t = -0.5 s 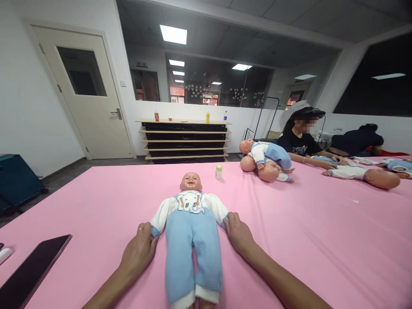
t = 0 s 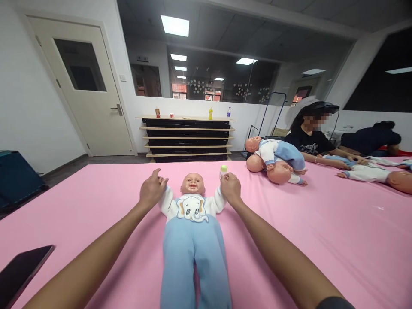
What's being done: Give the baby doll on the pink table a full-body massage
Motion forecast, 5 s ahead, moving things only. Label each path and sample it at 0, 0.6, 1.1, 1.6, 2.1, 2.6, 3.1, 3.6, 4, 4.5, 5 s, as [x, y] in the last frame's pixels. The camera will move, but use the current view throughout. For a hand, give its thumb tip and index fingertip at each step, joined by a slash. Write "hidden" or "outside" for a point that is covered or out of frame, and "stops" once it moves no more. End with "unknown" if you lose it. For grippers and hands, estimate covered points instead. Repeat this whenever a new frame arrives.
left hand: [165, 181]/[160, 172] [175, 183]/[172, 184] [153, 213]/[149, 206] [152, 243]/[151, 239] [174, 180]/[172, 178] [174, 182]/[172, 180] [150, 233]/[146, 233] [148, 236]/[144, 236] [173, 180]/[169, 181] [175, 183]/[172, 185] [150, 217]/[145, 205]
right hand: [225, 178]/[224, 180] [212, 187]/[213, 187] [237, 208]/[238, 205] [236, 233]/[238, 235] [217, 178]/[218, 181] [214, 181]/[216, 184] [236, 224]/[238, 225] [240, 228]/[239, 227] [218, 177]/[219, 179] [215, 182]/[216, 185] [239, 210]/[240, 206]

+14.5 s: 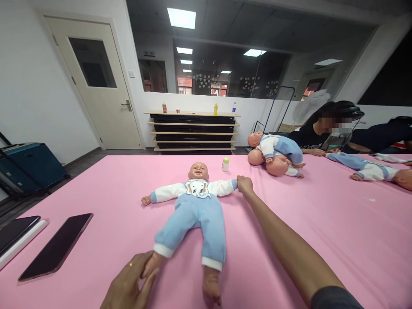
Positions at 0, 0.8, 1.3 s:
left hand: [155, 266]/[155, 253] [167, 258]/[170, 245] [161, 251]/[163, 237]

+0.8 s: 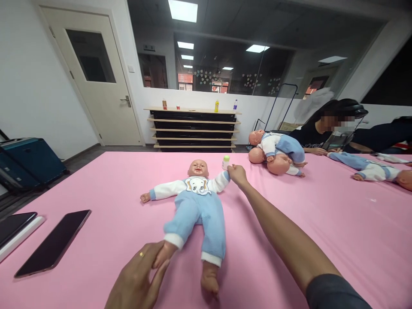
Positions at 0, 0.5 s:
left hand: [165, 258]/[168, 244] [159, 250]/[161, 236]

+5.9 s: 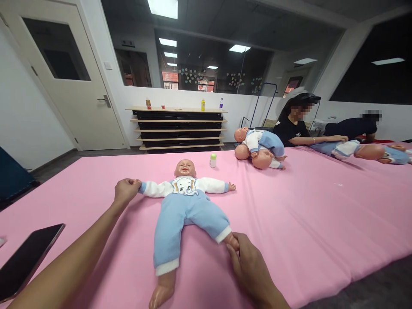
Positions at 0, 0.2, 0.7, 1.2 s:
left hand: [143, 179]/[138, 182] [166, 171]/[163, 171] [162, 174]/[160, 174] [140, 188]/[134, 193]
right hand: [233, 244]/[231, 241] [218, 216]/[215, 215] [213, 216]/[211, 215] [231, 246]/[229, 245]

